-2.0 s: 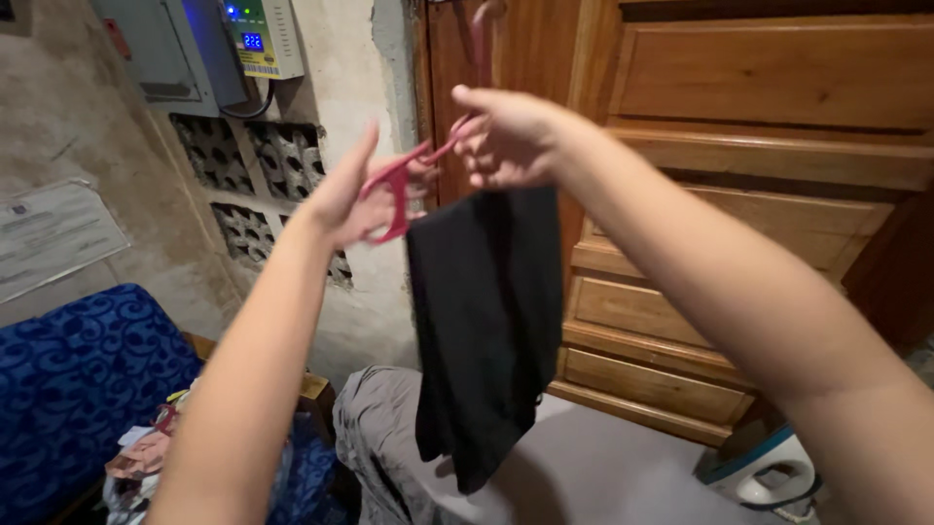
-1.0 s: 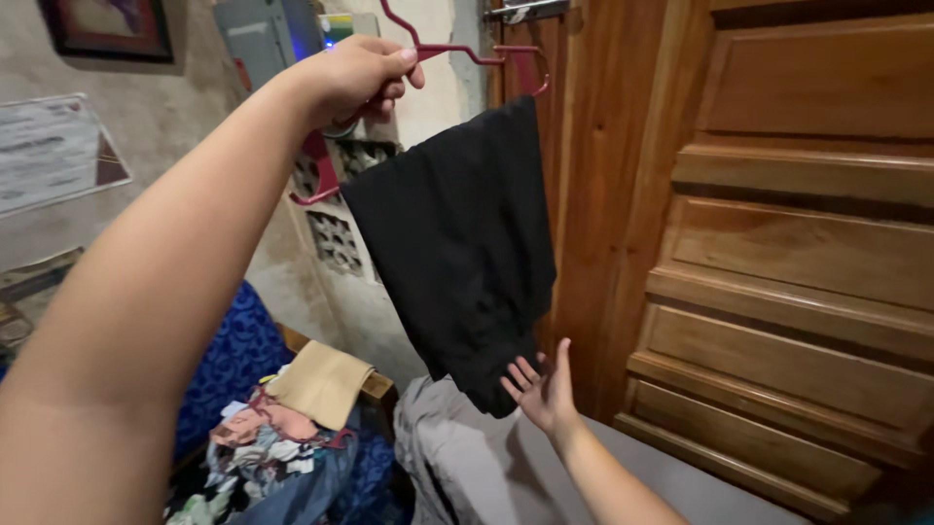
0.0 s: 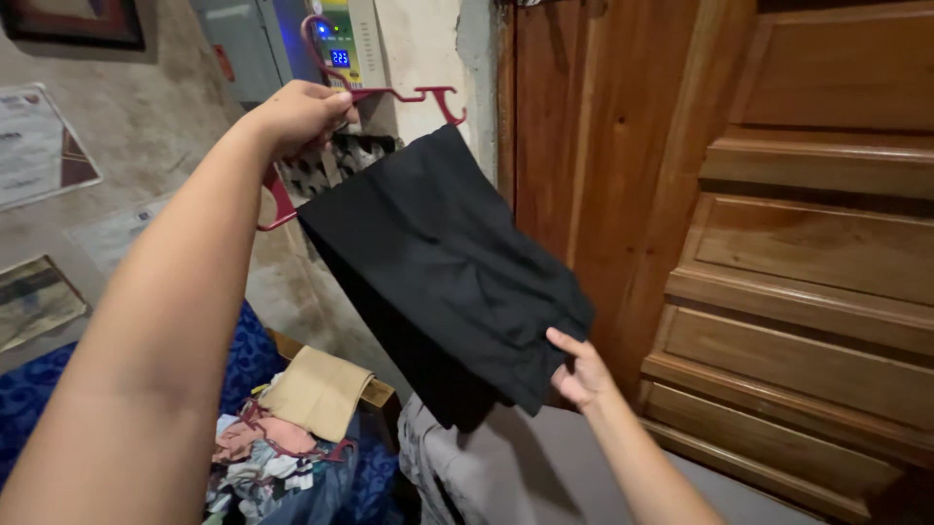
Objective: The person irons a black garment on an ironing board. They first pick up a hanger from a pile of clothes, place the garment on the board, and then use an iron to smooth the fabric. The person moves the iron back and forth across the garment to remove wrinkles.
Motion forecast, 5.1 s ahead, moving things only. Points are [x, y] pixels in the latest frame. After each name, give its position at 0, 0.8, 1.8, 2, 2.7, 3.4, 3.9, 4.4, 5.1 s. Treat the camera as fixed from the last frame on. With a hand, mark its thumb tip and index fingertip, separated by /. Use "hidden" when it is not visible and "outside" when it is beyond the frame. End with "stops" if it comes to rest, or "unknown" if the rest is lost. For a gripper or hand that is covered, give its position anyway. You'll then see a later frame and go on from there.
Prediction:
black trousers: [445, 270] [536, 328] [598, 494] [604, 506] [588, 482] [593, 480] [609, 493] [614, 505] [610, 506]
pink plastic hanger: [355, 98] [443, 231] [527, 413] [502, 415] stops
left hand: [350, 93]/[356, 118] [439, 237]/[439, 247] [526, 422]/[525, 427] [504, 422]/[499, 422] [449, 424]/[434, 420] [498, 428]/[464, 403] outside outside outside
right hand: [553, 333]/[539, 314] [644, 351]/[631, 324] outside outside outside outside outside outside outside

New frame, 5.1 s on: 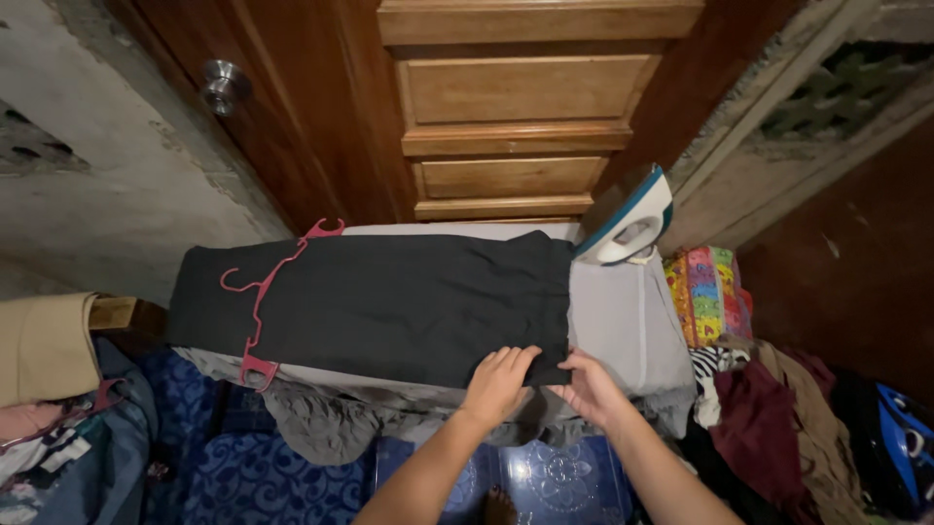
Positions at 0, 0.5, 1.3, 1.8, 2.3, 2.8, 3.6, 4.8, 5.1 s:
white and teal iron: [628, 220] [628, 220] [628, 220] [628, 220] [628, 220] [628, 220] [621, 215] [740, 238] [737, 252]
left hand: [531, 387]/[537, 351] [520, 372]/[532, 354] [543, 362]/[552, 319] [514, 337]/[517, 320] [478, 332]/[482, 295] [495, 357]/[496, 305] [556, 385]/[561, 322] [603, 263]/[599, 252] [596, 227]/[583, 220]
right hand: [565, 357]/[552, 348] [557, 282]/[554, 288] [571, 277]/[590, 269] [575, 327]/[596, 283] [482, 330]/[489, 294] [558, 325]/[553, 307] [625, 248]/[654, 212] [757, 249]/[761, 239] [761, 261]/[766, 245]

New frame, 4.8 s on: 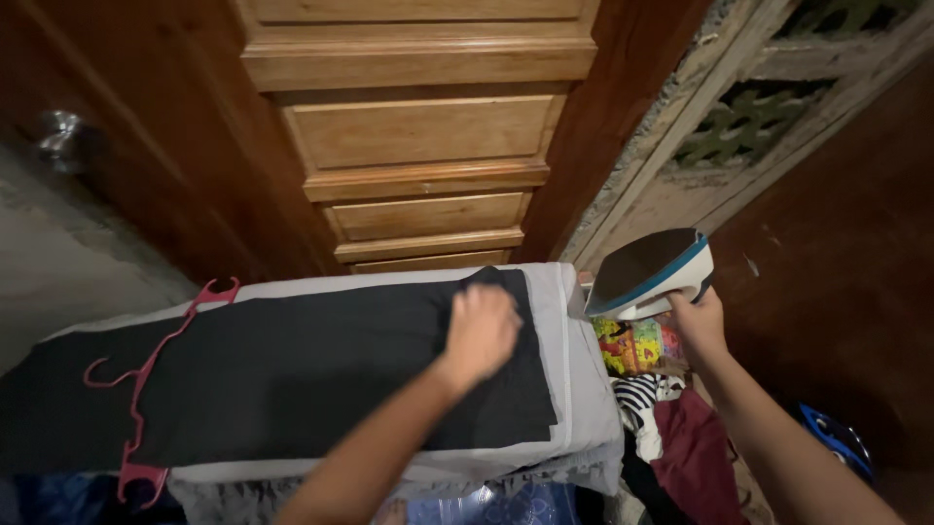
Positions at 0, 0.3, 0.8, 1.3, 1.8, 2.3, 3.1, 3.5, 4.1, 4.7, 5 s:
black trousers: [292, 372] [280, 382] [303, 349] stops
white and teal iron: [652, 276] [652, 287] [666, 301] [662, 307] [626, 300] [606, 316] [391, 393] [427, 394] [384, 397] [339, 407] [370, 410]
left hand: [513, 321]/[509, 310] [513, 273]/[500, 266] [532, 276]/[529, 269] [536, 365]/[534, 351] [530, 416]/[526, 409] [506, 431]/[514, 409] [303, 392]/[251, 380] [303, 392]/[248, 377] [260, 389]/[228, 366] stops
right hand: [667, 289]/[671, 278] [673, 301]/[676, 284] [688, 319]/[693, 304] [686, 325]/[694, 305] [648, 306]/[649, 287] [620, 312]/[632, 295] [396, 385]/[403, 365] [448, 377]/[455, 368] [403, 383]/[407, 370] [313, 396]/[352, 379] [345, 394]/[385, 377]

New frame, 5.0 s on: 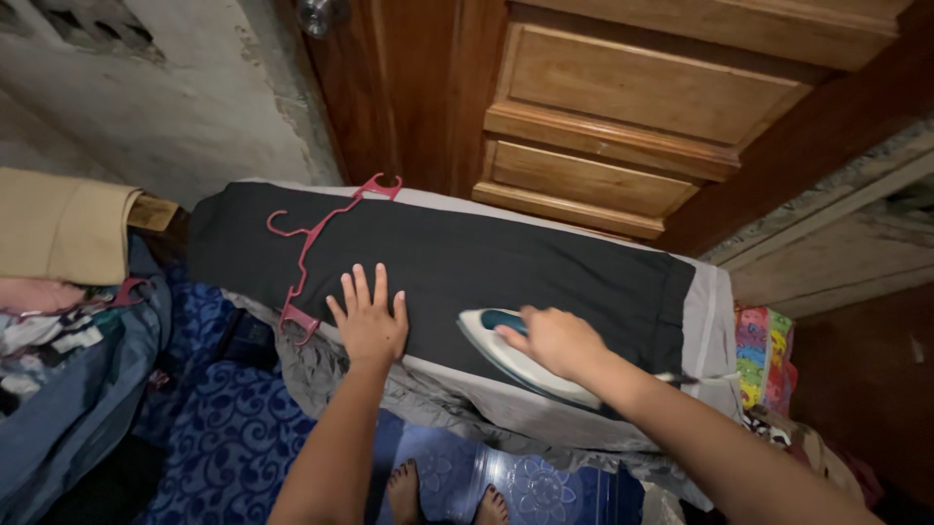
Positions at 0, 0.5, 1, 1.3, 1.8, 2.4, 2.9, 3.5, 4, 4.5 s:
white and teal iron: [528, 353] [555, 362] [494, 355] [535, 372] [514, 345] [521, 338] [564, 350] [503, 315] [550, 341] [506, 316]
right hand: [498, 330]/[527, 327] [531, 345]/[558, 341] [466, 352]/[496, 344] [509, 372]/[536, 361] [485, 331]/[521, 332] [490, 316]/[527, 320] [544, 321]/[575, 333] [473, 295]/[508, 298] [528, 315]/[560, 324] [477, 295]/[512, 299]

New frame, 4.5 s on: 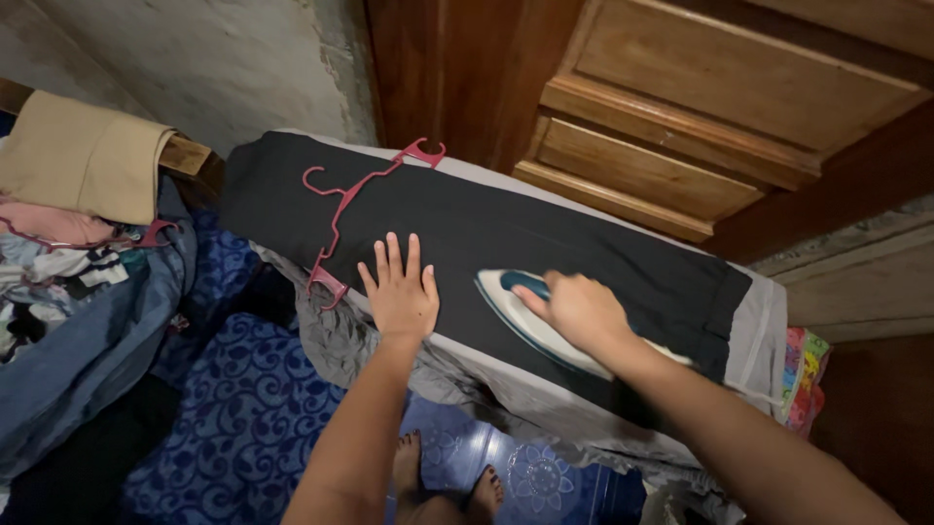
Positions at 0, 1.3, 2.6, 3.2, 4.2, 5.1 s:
white and teal iron: [543, 318] [526, 348] [514, 351] [554, 366] [541, 330] [581, 345]
left hand: [429, 269]/[411, 235] [413, 276]/[404, 243] [408, 287]/[402, 252] [406, 285]/[401, 251] [396, 282]/[392, 247] [397, 283]/[394, 247]
right hand: [516, 292]/[552, 299] [501, 331]/[534, 326] [488, 344]/[525, 335] [531, 358]/[561, 351] [511, 316]/[541, 313] [555, 328]/[583, 325]

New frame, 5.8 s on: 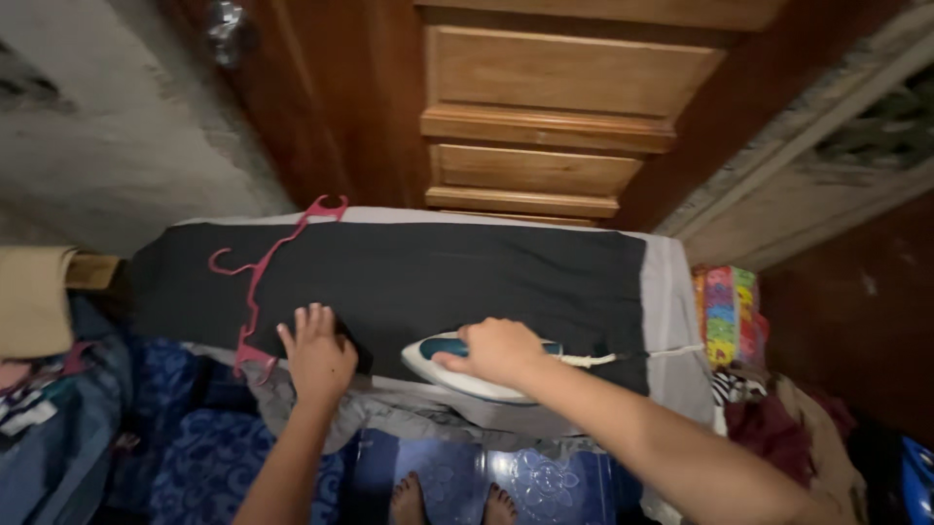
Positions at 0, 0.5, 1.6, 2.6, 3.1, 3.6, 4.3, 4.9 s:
white and teal iron: [474, 365] [590, 371] [587, 379] [532, 352] [602, 365] [594, 363] [604, 368] [601, 371]
left hand: [340, 338]/[326, 311] [408, 316]/[366, 292] [406, 317]/[367, 294] stops
right hand: [436, 362]/[465, 349] [564, 368]/[593, 355] [559, 383]/[585, 363] [499, 343]/[530, 336] [573, 344]/[606, 344] [572, 352]/[604, 346] [579, 345]/[611, 345] [586, 373]/[612, 357]

